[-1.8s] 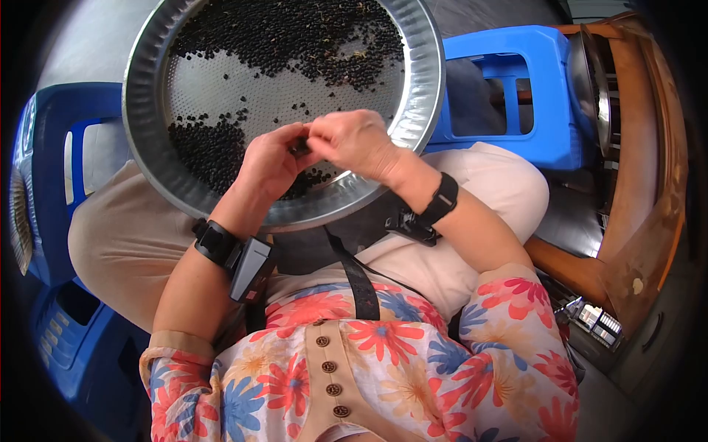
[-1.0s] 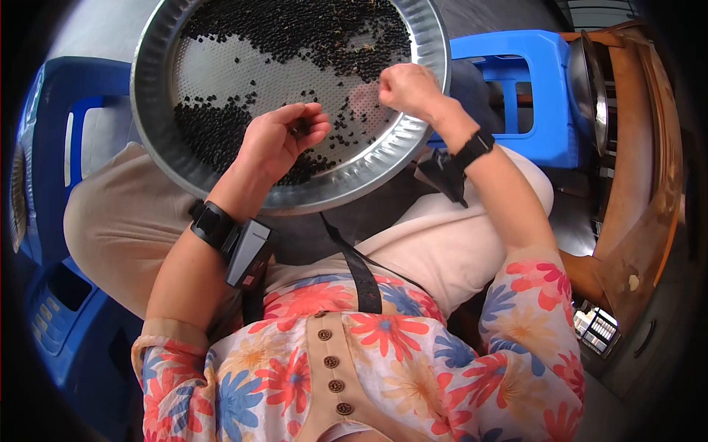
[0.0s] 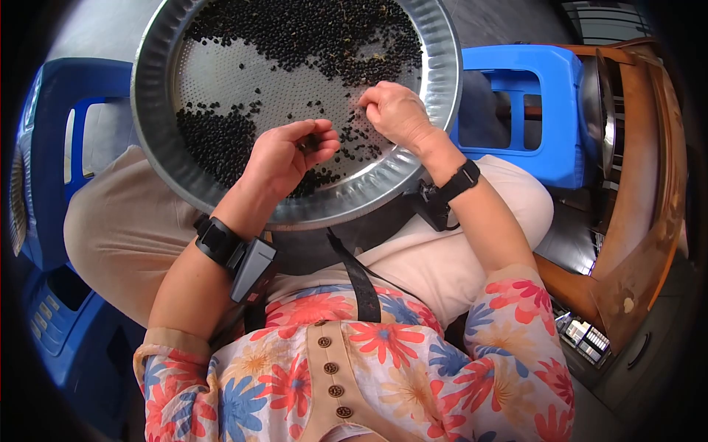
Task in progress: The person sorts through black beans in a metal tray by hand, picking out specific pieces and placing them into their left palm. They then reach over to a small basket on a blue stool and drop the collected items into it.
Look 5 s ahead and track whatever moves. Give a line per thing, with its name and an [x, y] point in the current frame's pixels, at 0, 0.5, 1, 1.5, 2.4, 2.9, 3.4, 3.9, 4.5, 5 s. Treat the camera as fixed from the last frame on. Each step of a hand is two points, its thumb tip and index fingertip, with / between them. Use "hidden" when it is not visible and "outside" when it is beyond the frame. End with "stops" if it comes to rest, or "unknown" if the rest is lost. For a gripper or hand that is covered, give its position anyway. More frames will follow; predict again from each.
handful of dark bean bits and debris: [309, 143] [306, 141] [306, 141] [305, 142] [309, 142] [306, 144] [304, 142] [296, 137] [296, 129] [294, 130]
left hand: [310, 122]/[327, 127] [308, 121]/[326, 124] [307, 120]/[324, 123] [306, 121]/[322, 124] [311, 122]/[326, 127] [307, 121]/[324, 126] [306, 120]/[322, 125] [297, 115]/[313, 118] [295, 108]/[312, 110] [294, 108]/[311, 111]
right hand: [373, 100]/[366, 99] [367, 92]/[362, 91] [355, 90]/[357, 89] [354, 98]/[355, 98] [358, 99]/[356, 98] [353, 100]/[347, 96] [361, 88]/[358, 84] [338, 111]/[342, 110] [361, 111]/[357, 108] [361, 126]/[361, 128]

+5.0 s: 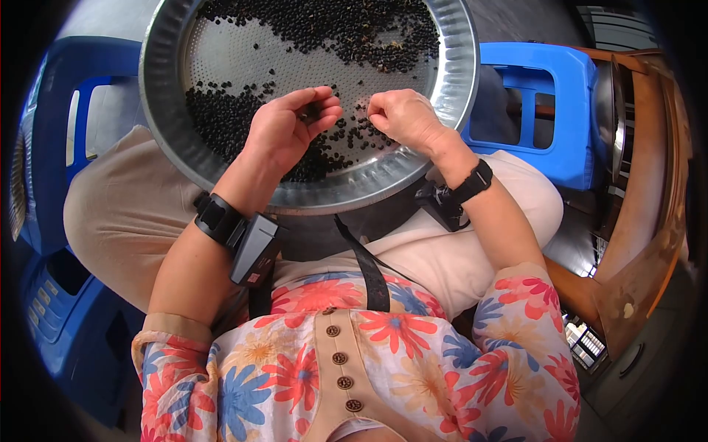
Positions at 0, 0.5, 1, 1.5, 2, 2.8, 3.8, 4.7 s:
handful of dark bean bits and debris: [310, 113] [312, 116] [312, 110] [314, 113] [311, 110] [291, 102] [293, 104] [306, 112]
left hand: [311, 90]/[328, 94] [315, 94]/[332, 97] [312, 89]/[329, 92] [313, 92]/[331, 95] [308, 87]/[327, 91] [286, 79]/[307, 81] [289, 81]/[309, 84] [304, 90]/[323, 93]
right hand: [377, 112]/[377, 114] [367, 99]/[369, 102] [388, 109]/[386, 112] [362, 119]/[360, 118] [349, 80]/[344, 75] [359, 75]/[350, 69] [366, 64]/[361, 55] [338, 91]/[341, 95]

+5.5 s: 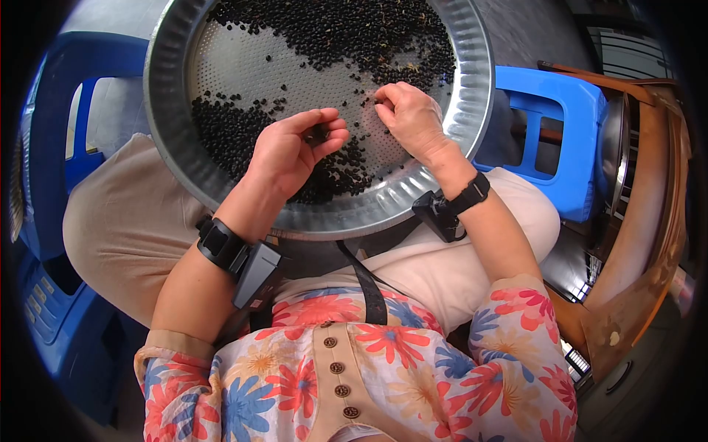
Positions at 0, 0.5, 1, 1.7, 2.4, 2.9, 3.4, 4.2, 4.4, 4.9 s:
right hand: [382, 102]/[382, 98] [395, 101]/[393, 101] [399, 103]/[399, 103] [350, 141]/[352, 141] [375, 99]/[371, 94] [388, 77]/[384, 76] [375, 80]/[370, 74] [381, 97]/[379, 88] [380, 97]/[380, 89] [359, 105]/[362, 105]

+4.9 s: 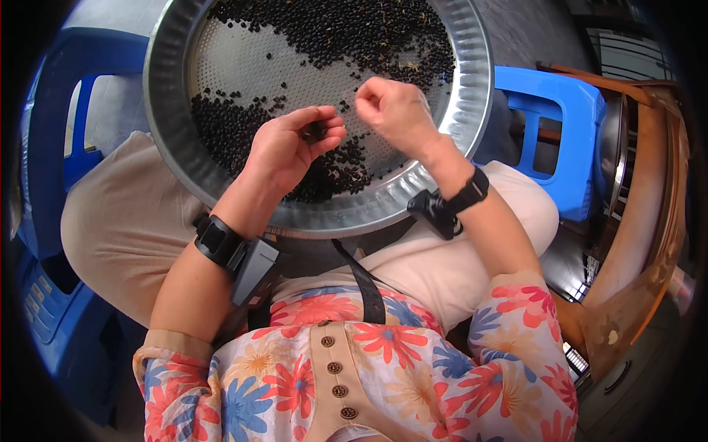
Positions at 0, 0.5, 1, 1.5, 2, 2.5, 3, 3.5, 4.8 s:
handful of dark bean bits and debris: [313, 131] [314, 134] [316, 136] [296, 120] [313, 135] [308, 135] [307, 135] [306, 135] [229, 102]
left hand: [313, 109]/[331, 113] [314, 111]/[332, 115] [315, 112]/[333, 116] [292, 96]/[311, 97] [312, 112]/[329, 115] [308, 113]/[324, 117] unknown
right hand: [360, 103]/[362, 103] [370, 90]/[370, 87] [342, 119]/[347, 118] [347, 126]/[352, 125] [351, 108]/[355, 110] [346, 81]/[351, 81] [327, 72]/[331, 71] [318, 70]/[322, 68] [336, 104]/[310, 70]

